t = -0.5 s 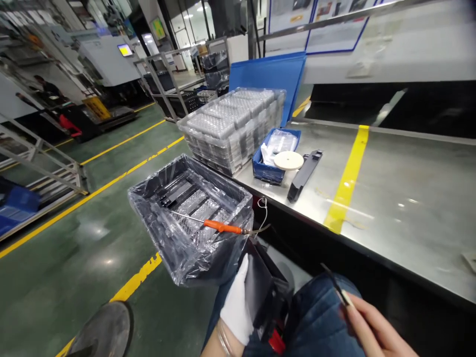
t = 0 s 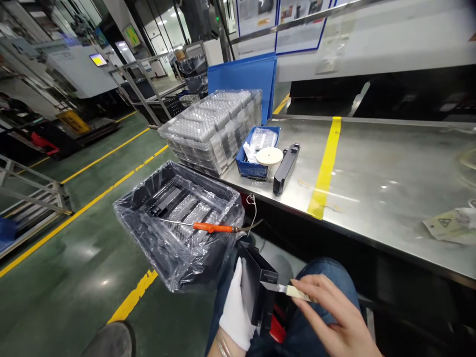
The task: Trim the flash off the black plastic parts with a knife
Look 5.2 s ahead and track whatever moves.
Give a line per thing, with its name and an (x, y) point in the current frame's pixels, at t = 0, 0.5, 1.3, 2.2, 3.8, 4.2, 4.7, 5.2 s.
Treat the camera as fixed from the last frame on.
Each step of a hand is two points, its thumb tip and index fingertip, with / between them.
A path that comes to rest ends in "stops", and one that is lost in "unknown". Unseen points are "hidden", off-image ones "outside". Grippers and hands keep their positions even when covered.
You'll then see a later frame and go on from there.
black plastic housing: (257, 286) (250, 280) (251, 286) (223, 278) (231, 270) (234, 270) (232, 278) (229, 286)
small knife with cream handle: (290, 291) (312, 334) (308, 315) (307, 298) (314, 285) (318, 287) (327, 286) (311, 285)
left hand: (251, 266)/(250, 261) (230, 249)/(247, 244) (228, 255)/(245, 257) (210, 282)/(213, 261) (221, 278)/(217, 259) (226, 278)/(225, 260) unknown
right hand: (299, 299)/(291, 288) (313, 331)/(310, 347) (307, 318)/(305, 334) (288, 295)/(276, 304) (298, 281)/(284, 292) (304, 283)/(286, 292) (306, 278)/(298, 271) (294, 275)/(288, 294)

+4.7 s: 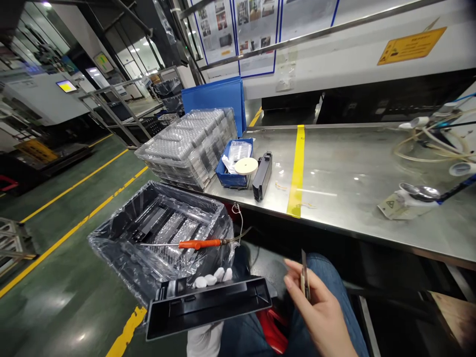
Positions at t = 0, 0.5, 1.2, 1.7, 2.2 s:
black plastic housing: (219, 293) (218, 302) (229, 277) (242, 278) (229, 277)
small knife with cream handle: (306, 281) (292, 283) (302, 272) (305, 271) (303, 277)
right hand: (285, 277)/(282, 272) (275, 276)/(275, 297) (286, 266)/(283, 287) (290, 264)/(290, 287) (287, 275)/(281, 286)

